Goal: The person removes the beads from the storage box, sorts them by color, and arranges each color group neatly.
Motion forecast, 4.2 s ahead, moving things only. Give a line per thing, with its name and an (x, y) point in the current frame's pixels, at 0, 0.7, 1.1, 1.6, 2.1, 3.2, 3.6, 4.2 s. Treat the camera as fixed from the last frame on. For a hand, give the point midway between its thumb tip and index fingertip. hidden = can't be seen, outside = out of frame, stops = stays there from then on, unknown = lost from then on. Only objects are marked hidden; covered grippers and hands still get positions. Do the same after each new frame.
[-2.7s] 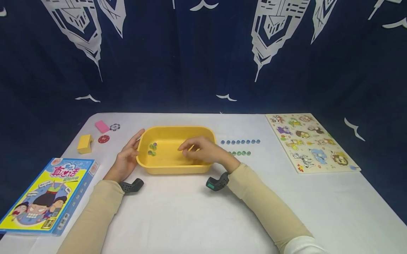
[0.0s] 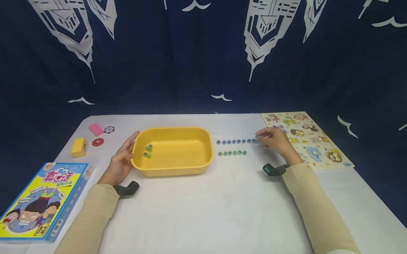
green glass bead: (149, 156) (149, 156) (149, 156) (149, 156) (149, 156) (149, 154) (155, 148) (203, 139)
right hand: (261, 137) (263, 141) (263, 139) (233, 132) (181, 137) (157, 156) (163, 150) (208, 140)

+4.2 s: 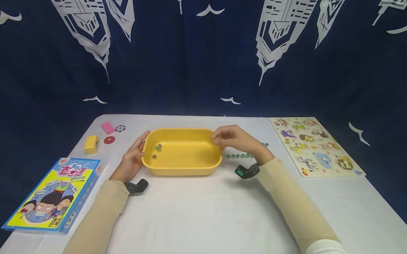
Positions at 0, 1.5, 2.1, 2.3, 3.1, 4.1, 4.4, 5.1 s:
green glass bead: (212, 140) (258, 154) hidden hidden (258, 155) stops
blue glass bead: hidden hidden hidden hidden hidden (221, 144) (239, 132) (274, 136)
right hand: (218, 142) (263, 154) (227, 148) (214, 150) (213, 164) (225, 145) (243, 133) (278, 137)

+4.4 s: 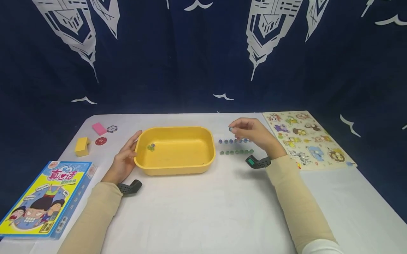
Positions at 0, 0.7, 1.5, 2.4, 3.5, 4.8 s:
blue glass bead: (231, 129) (267, 132) (265, 139) hidden (264, 139) (264, 139)
right hand: (235, 130) (271, 132) (270, 139) (236, 134) (209, 159) (219, 146)

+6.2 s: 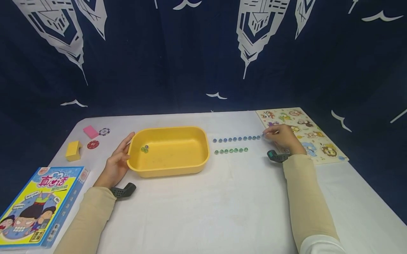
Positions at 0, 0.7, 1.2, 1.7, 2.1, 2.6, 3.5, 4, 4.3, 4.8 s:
green glass bead: hidden hidden hidden hidden hidden hidden (190, 151) (224, 139) (243, 140) (250, 147)
right hand: (269, 135) (267, 135) (241, 129) (203, 142) (191, 150) (196, 165) (196, 153) (230, 140) (249, 140) (255, 147)

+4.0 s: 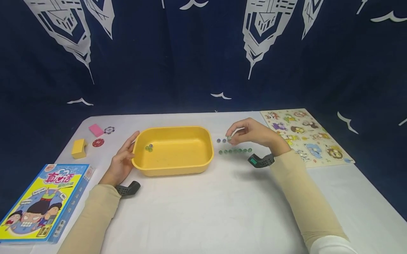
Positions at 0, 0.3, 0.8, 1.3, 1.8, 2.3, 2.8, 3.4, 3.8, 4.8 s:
green glass bead: (229, 139) (248, 141) (254, 148) stops
green glass bead: (150, 150) (150, 150) (150, 150) (150, 150) (150, 150) (150, 150) (150, 150) (151, 146) (165, 142) (249, 139)
right hand: (234, 141) (253, 141) (260, 148) (258, 143) (214, 133) (169, 141) (156, 149) (161, 151) (172, 144) (255, 140)

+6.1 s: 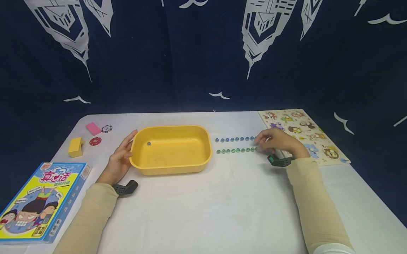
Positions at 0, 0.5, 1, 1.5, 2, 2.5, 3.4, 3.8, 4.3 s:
green glass bead: (141, 148) (141, 148) (141, 148) (141, 148) hidden hidden (235, 130) (255, 131) (263, 141)
right hand: (262, 145) (235, 142) (205, 141) (202, 153) (205, 162) (202, 159) (240, 131) (259, 133) (268, 141)

